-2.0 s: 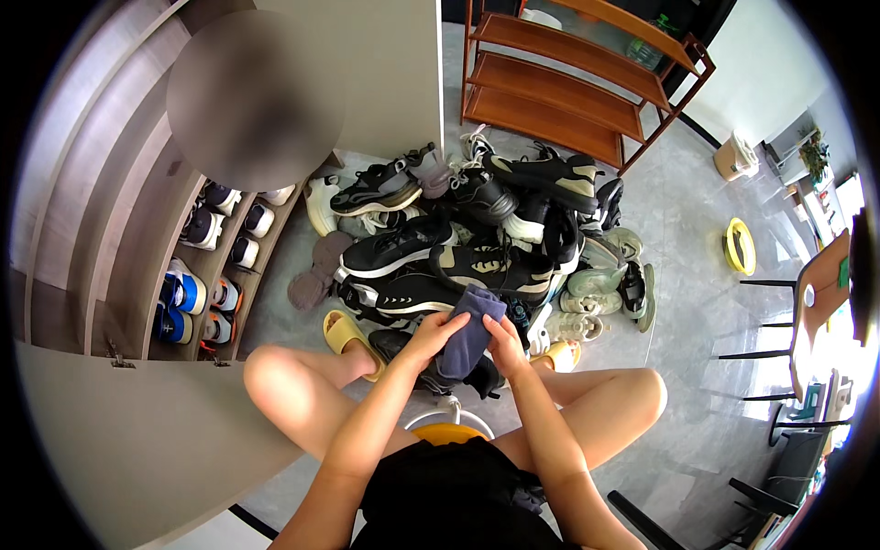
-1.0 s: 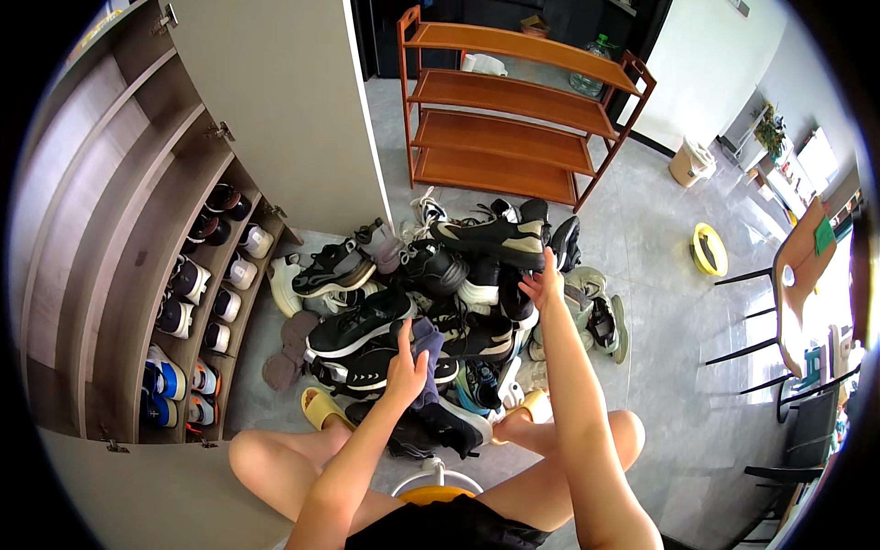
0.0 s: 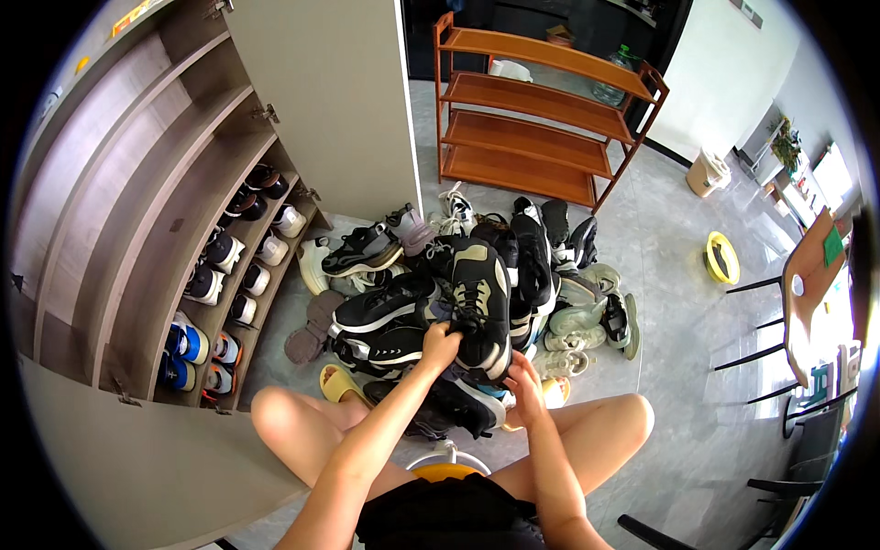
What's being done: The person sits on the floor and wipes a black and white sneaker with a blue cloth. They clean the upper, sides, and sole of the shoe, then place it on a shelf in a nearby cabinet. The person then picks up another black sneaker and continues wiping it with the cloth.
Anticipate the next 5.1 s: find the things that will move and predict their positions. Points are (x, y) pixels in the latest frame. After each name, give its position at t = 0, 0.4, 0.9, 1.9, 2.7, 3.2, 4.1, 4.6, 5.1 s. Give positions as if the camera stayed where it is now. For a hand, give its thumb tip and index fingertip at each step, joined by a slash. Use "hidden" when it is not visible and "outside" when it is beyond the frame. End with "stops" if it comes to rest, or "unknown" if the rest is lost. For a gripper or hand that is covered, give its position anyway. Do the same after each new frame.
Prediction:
blue cloth: (440, 319) (438, 309) (403, 224) (478, 267) (384, 220) (389, 224) (465, 279) (468, 288) (473, 288)
black and beige sneaker: (480, 305) (484, 289) (460, 282) (439, 268) (445, 289) (453, 296) (469, 269) stops
left hand: (460, 335)/(458, 327) (460, 344)/(451, 325) (401, 245)/(393, 216) (463, 286)/(488, 273) (381, 245)/(396, 217) (388, 250)/(401, 217) (452, 301)/(473, 278) (451, 319)/(479, 294) (462, 317)/(485, 293)
right hand: (509, 367)/(509, 351) (492, 345)/(500, 328) (505, 308)/(510, 285) (482, 310)/(490, 290) (479, 315)/(478, 294) (488, 320)/(481, 295) (506, 306)/(500, 298) (512, 306)/(504, 303) (506, 300)/(491, 296)

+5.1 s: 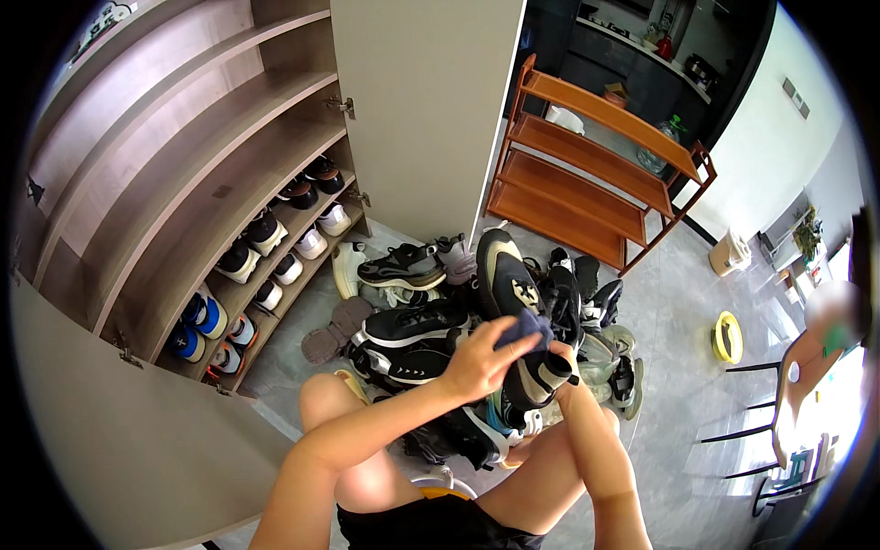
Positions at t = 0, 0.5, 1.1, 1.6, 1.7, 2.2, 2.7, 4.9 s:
blue cloth: (525, 331) (455, 255) (521, 332) (453, 260) (479, 280) (469, 273) (521, 350) (458, 258)
black and beige sneaker: (517, 311) (519, 328) (544, 308) (491, 326) (495, 323) (501, 316) (485, 319) (495, 332)
left hand: (507, 356)/(538, 338) (458, 280)/(467, 252) (507, 359)/(534, 336) (447, 283)/(462, 260) (465, 302)/(485, 282) (451, 292)/(476, 273) (497, 362)/(530, 354) (451, 283)/(471, 262)
right hand: (541, 345)/(528, 339) (540, 342)/(521, 331) (547, 322)/(528, 309) (520, 352)/(513, 347) (524, 347)/(517, 343) (529, 353)/(521, 350) (516, 360)/(523, 341) (525, 359)/(522, 341)

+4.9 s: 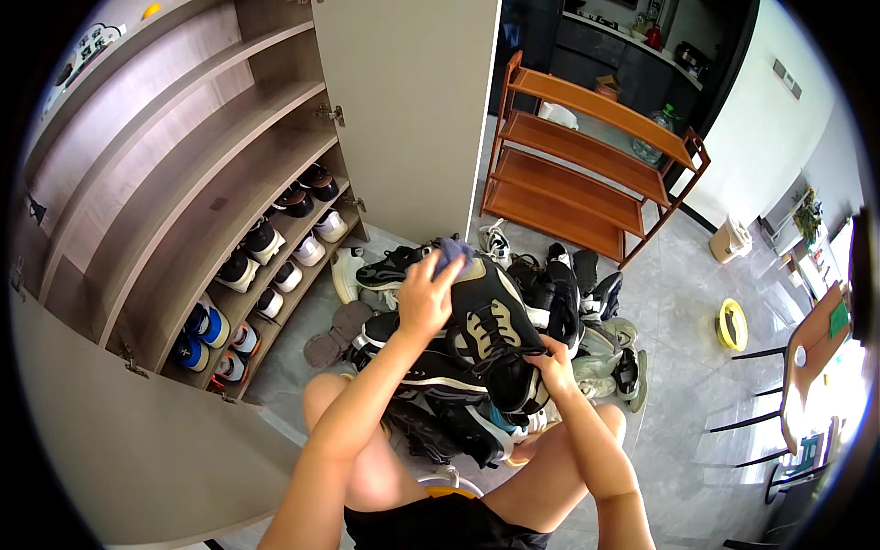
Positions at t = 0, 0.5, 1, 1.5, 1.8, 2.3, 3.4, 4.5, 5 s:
blue cloth: (452, 257) (446, 256) (494, 295) (450, 262) (495, 300) (519, 351) (476, 296) (458, 274) (444, 267)
black and beige sneaker: (494, 330) (500, 334) (513, 324) (510, 335) (524, 317) (525, 305) (481, 360) (488, 333) (492, 334)
left hand: (447, 282)/(465, 261) (442, 284)/(459, 259) (476, 323)/(504, 304) (451, 288)/(461, 262) (489, 325)/(504, 302) (503, 371)/(528, 359) (465, 318)/(480, 299) (448, 303)/(468, 282) (438, 292)/(456, 272)
right hand: (525, 355)/(521, 337) (536, 359)/(530, 358) (538, 355)/(526, 351) (534, 341)/(515, 333) (541, 327)/(518, 319) (542, 334)/(528, 334) (499, 368)/(504, 349) (516, 358)/(517, 336) (525, 360)/(517, 350)

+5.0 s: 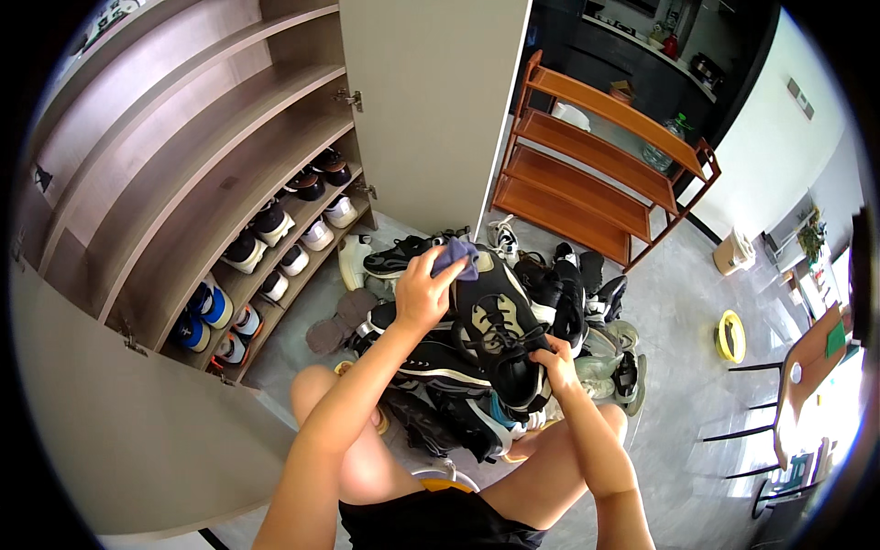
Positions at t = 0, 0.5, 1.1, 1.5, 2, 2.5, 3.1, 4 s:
blue cloth: (457, 258) (477, 280) (484, 284) (472, 282) (500, 364) (525, 334) (506, 333) (472, 269)
black and beige sneaker: (499, 327) (510, 318) (518, 303) (515, 298) (547, 295) (525, 306) (514, 317) (497, 344)
left hand: (449, 282)/(469, 263) (467, 307)/(483, 285) (482, 304)/(484, 276) (477, 297)/(473, 276) (499, 333)/(506, 334) (505, 347)/(534, 332) (492, 344)/(514, 334) (463, 292)/(481, 272)
right hand: (531, 355)/(523, 345) (539, 345)/(531, 342) (541, 325)/(531, 322) (552, 325)/(521, 321) (548, 312)/(569, 291) (542, 322)/(535, 310) (541, 338)/(535, 316) (519, 374)/(514, 338)

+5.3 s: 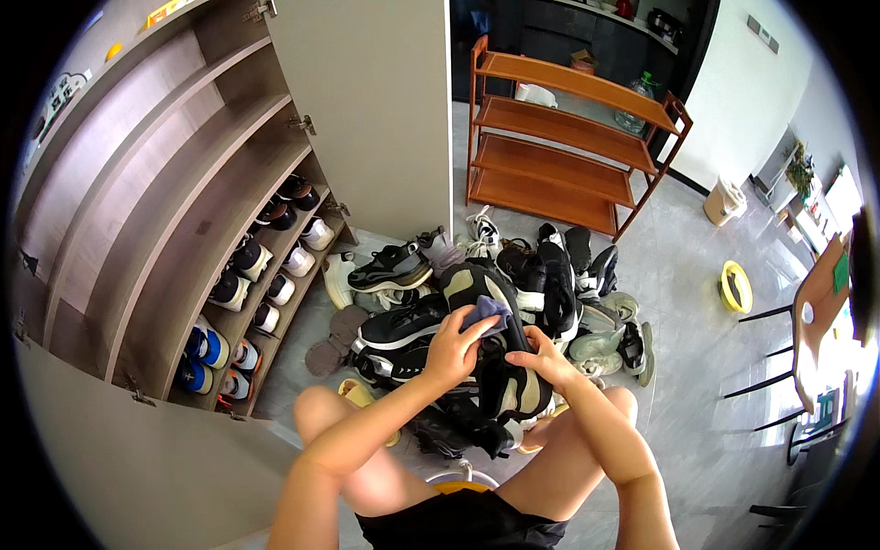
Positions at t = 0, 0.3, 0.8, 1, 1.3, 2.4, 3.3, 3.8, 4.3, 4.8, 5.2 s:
blue cloth: (485, 316) (427, 265) (452, 271) (467, 287) (507, 334) (517, 336) (449, 274) (470, 286) (522, 358) (511, 329) (441, 274)
black and beige sneaker: (496, 338) (481, 347) (488, 346) (488, 337) (493, 333) (524, 313) (505, 325) (522, 324) (518, 319) (496, 349) (498, 357)
left hand: (469, 334)/(489, 313) (428, 290)/(439, 266) (447, 298)/(464, 280) (458, 313)/(478, 293) (483, 344)/(509, 330) (498, 353)/(518, 334) (451, 294)/(454, 268) (470, 317)/(479, 291) (506, 375)/(529, 355) (492, 347)/(514, 327) (437, 298)/(448, 275)
right hand: (507, 354)/(510, 335) (503, 370)/(503, 342) (512, 369)/(504, 341) (513, 362)/(506, 335) (523, 361)/(515, 334) (553, 338)/(543, 333) (541, 336)/(526, 336) (547, 341)/(538, 335) (547, 341)/(536, 336) (515, 367)/(512, 351) (522, 369)/(516, 348)

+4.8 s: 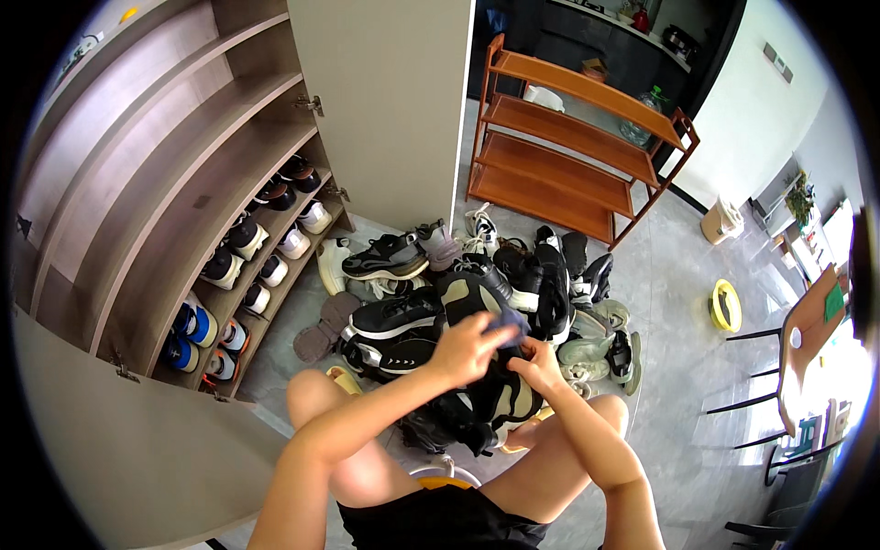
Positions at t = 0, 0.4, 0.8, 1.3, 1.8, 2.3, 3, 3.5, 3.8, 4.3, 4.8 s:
blue cloth: (507, 327) (440, 267) (418, 272) (407, 277) (397, 280) (401, 280) (421, 293) (440, 292) (441, 294) (434, 295) (422, 276)
black and beige sneaker: (490, 346) (491, 354) (524, 300) (528, 305) (528, 305) (528, 305) (542, 307) (545, 326) (553, 286) (545, 289) (549, 297)
left hand: (486, 344)/(510, 325) (434, 291)/(447, 268) (416, 292)/(428, 268) (401, 299)/(411, 275) (391, 301)/(402, 276) (396, 301)/(406, 278) (415, 312)/(427, 291) (431, 312)/(445, 293) (432, 313)/(446, 294) (426, 314)/(441, 295) (415, 296)/(427, 275)
right hand: (508, 366)/(505, 349) (515, 368)/(509, 347) (540, 317)/(537, 312) (497, 336)/(498, 324) (470, 360)/(477, 330) (448, 347)/(461, 321) (508, 354)/(528, 321) (539, 344)/(563, 328) (539, 310)/(559, 284) (520, 318)/(527, 302) (484, 340)/(482, 335)

